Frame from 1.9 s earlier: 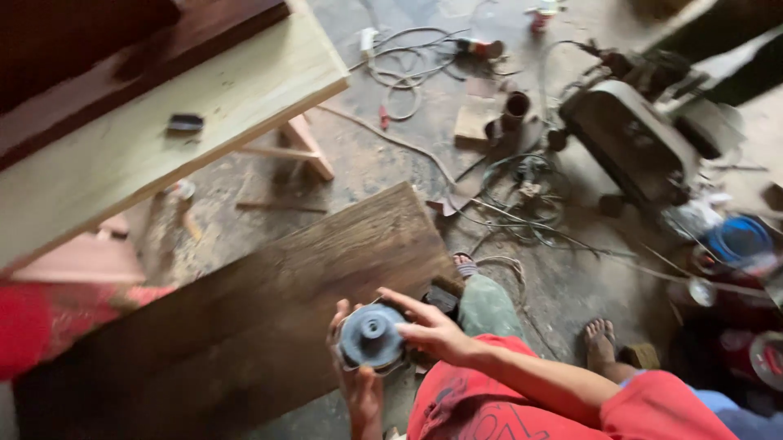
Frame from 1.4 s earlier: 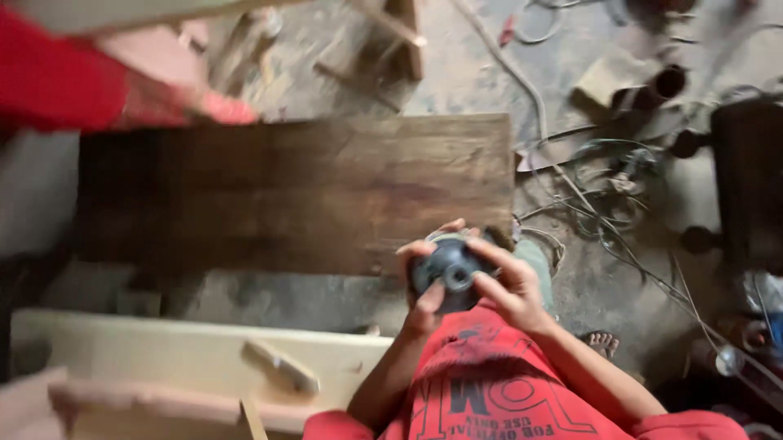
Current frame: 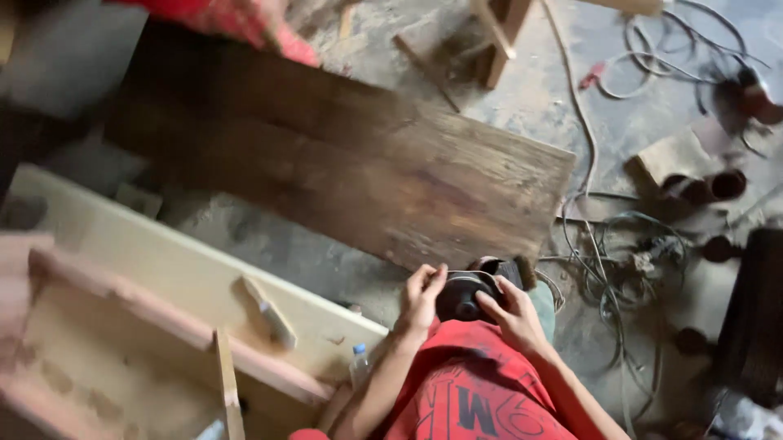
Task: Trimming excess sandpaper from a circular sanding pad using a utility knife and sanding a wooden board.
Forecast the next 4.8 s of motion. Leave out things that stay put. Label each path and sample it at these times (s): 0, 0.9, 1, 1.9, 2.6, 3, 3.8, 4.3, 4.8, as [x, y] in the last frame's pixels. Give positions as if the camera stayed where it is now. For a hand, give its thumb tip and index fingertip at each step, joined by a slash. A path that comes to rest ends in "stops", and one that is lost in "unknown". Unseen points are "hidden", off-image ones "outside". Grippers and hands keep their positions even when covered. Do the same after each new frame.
round sanding pad with maroon sandpaper: [465, 296] [410, 254] [405, 263] [371, 312] [383, 315] [400, 307] [405, 309] [403, 329] [408, 333]
left hand: [444, 269]/[444, 282] [431, 317]/[437, 307] [417, 321]/[424, 304] [322, 315]/[334, 318] [341, 330]/[345, 315] [353, 331]/[361, 335] [380, 337]/[366, 317] [399, 341]/[383, 321] [403, 344]/[392, 325]
right hand: [475, 296]/[476, 288] [419, 246]/[417, 242] [406, 250]/[409, 245] [393, 294]/[388, 285] [403, 284]/[395, 286] [426, 278]/[417, 283] [430, 308]/[417, 279] [412, 342]/[408, 311] [421, 339]/[418, 318]

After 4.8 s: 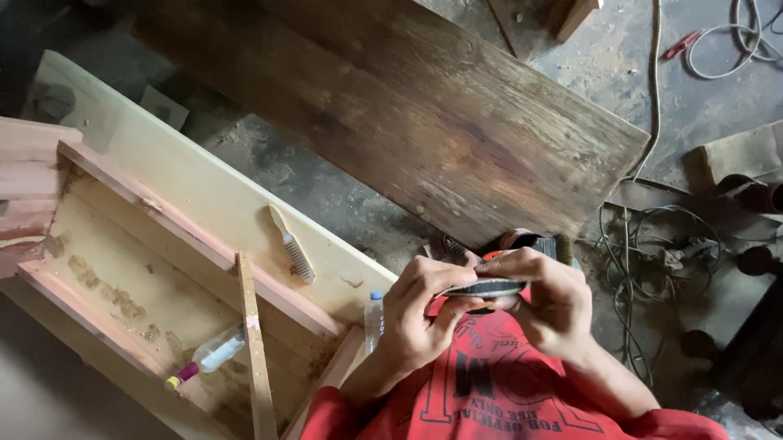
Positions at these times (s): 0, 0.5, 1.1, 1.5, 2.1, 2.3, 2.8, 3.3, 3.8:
round sanding pad with maroon sandpaper: [483, 290] [484, 286] [488, 287] [495, 282] [496, 271] [506, 282] [472, 257] [421, 231] [464, 241]
left hand: [481, 300]/[472, 277] [487, 297]/[472, 276] [485, 292]/[486, 268] [488, 298]/[477, 299] [475, 268]/[471, 271] [483, 301]/[475, 293] [444, 226]/[490, 228] [407, 215]/[434, 202] [448, 220]/[482, 223]
right hand: [491, 299]/[494, 277] [493, 292]/[493, 268] [501, 289]/[502, 272] [518, 278]/[512, 269] [549, 293]/[532, 273] [529, 288]/[522, 275] [501, 330]/[489, 286] [560, 396]/[565, 404] [574, 388]/[577, 385]

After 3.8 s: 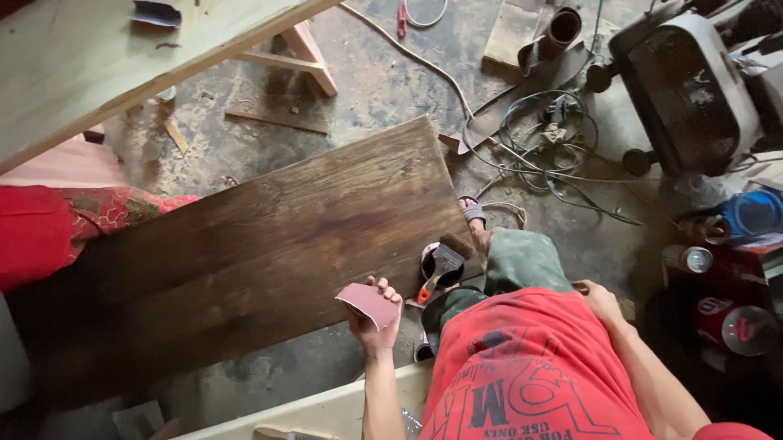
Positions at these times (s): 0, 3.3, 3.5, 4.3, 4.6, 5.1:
round sanding pad with maroon sandpaper: [369, 304] hidden hidden [421, 168] [433, 180] [442, 195]
red utility knife: [401, 20] [401, 20] [401, 20] [428, 69] [441, 117] [460, 171]
right hand: [571, 291]/[574, 284] [389, 80]/[386, 77] [383, 63]/[382, 61] [440, 91]/[431, 88] [416, 99]/[409, 103] [463, 173]/[447, 172]

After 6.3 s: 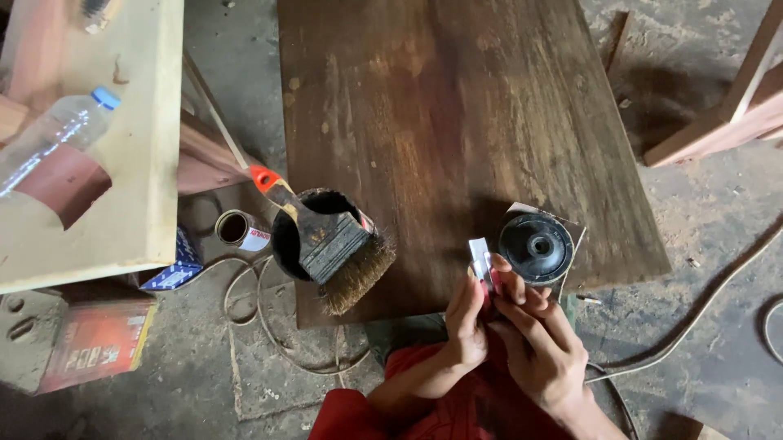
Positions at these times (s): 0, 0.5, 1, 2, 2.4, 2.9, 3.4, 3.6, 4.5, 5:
round sanding pad with maroon sandpaper: [538, 248] [538, 248] [538, 248] [538, 248] [538, 248] [538, 248] [538, 248] [538, 248] [542, 255] [522, 287]
red utility knife: [487, 279] [486, 268] [482, 270] [512, 275] [510, 288] [502, 271] [510, 266] [514, 266] [621, 310] [632, 316]
left hand: [476, 280]/[508, 266] [468, 279]/[475, 237] [465, 279]/[475, 238] [473, 284]/[504, 259] [470, 282]/[508, 261] [472, 283]/[506, 263] [472, 285]/[506, 265] [476, 289]/[506, 267] [545, 284]/[509, 201] [527, 329]/[539, 265]
right hand: [501, 321]/[503, 302] [494, 326]/[493, 307] [491, 326]/[490, 307] [490, 327]/[503, 311] [502, 327]/[492, 314] [497, 321]/[499, 305] [479, 317]/[489, 295] [483, 316]/[489, 305] [567, 290]/[580, 260] [556, 311]/[570, 278]

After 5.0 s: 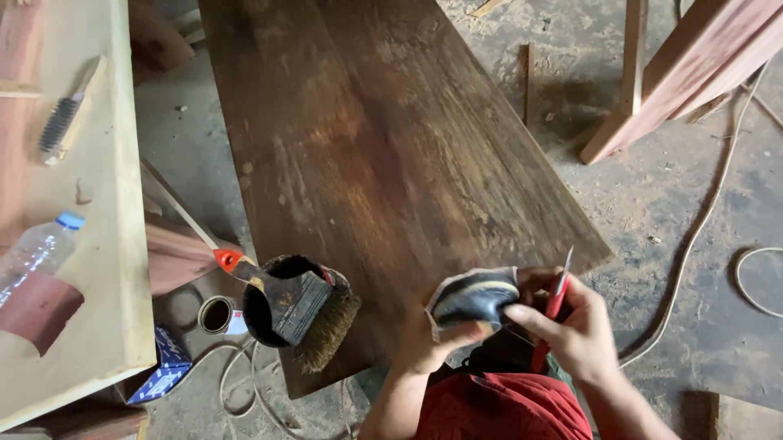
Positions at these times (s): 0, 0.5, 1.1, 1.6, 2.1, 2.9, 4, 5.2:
round sanding pad with maroon sandpaper: [473, 301] [455, 330] [470, 339] [469, 351] [483, 362] [492, 281] [502, 277] [489, 321]
red utility knife: [553, 306] [539, 315] [533, 320] [528, 324] [532, 313] [558, 294] [566, 287] [569, 280]
left hand: [483, 339]/[482, 277] [437, 341]/[429, 288] [449, 347]/[439, 297] [448, 367]/[431, 314] [467, 384]/[451, 349] [435, 278]/[465, 252] [485, 321]/[476, 275] [484, 341]/[482, 283]
right hand: [515, 315]/[521, 281] [519, 309]/[515, 291] [512, 306]/[510, 297] [505, 307]/[510, 296] [515, 294]/[516, 293] [545, 291]/[537, 269] [550, 286]/[540, 278] [542, 298]/[533, 268]

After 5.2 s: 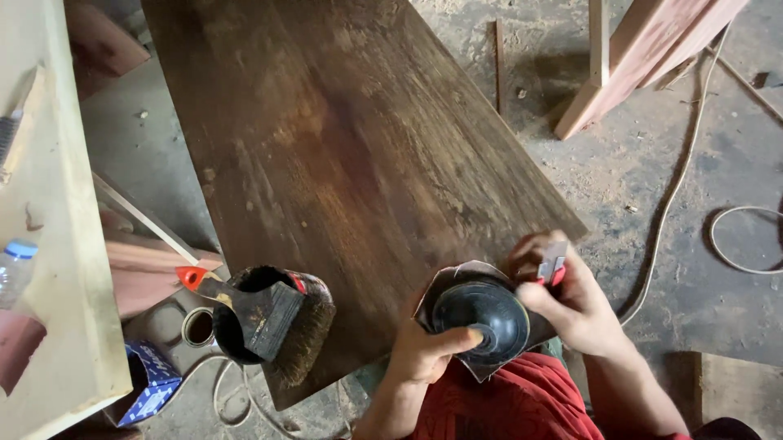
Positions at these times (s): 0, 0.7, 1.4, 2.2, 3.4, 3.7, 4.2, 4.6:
round sanding pad with maroon sandpaper: [475, 319] [474, 334] [469, 339] [478, 311] [469, 307] [463, 290] [476, 270] [485, 275]
red utility knife: [553, 270] hidden hidden [554, 298] [524, 308] [564, 288] [563, 282] [553, 299]
left hand: [471, 340]/[466, 279] [447, 305]/[456, 302] [441, 311]/[442, 297] [442, 337]/[447, 283] [462, 325]/[455, 301] [499, 332]/[505, 341] [525, 318]/[460, 229] [515, 295]/[446, 228]
right hand: [527, 291]/[516, 261] [512, 295]/[503, 307] [508, 301]/[497, 312] [521, 308]/[515, 290] [504, 308]/[528, 291] [527, 307]/[513, 273] [526, 287]/[514, 278] [523, 315]/[510, 277]

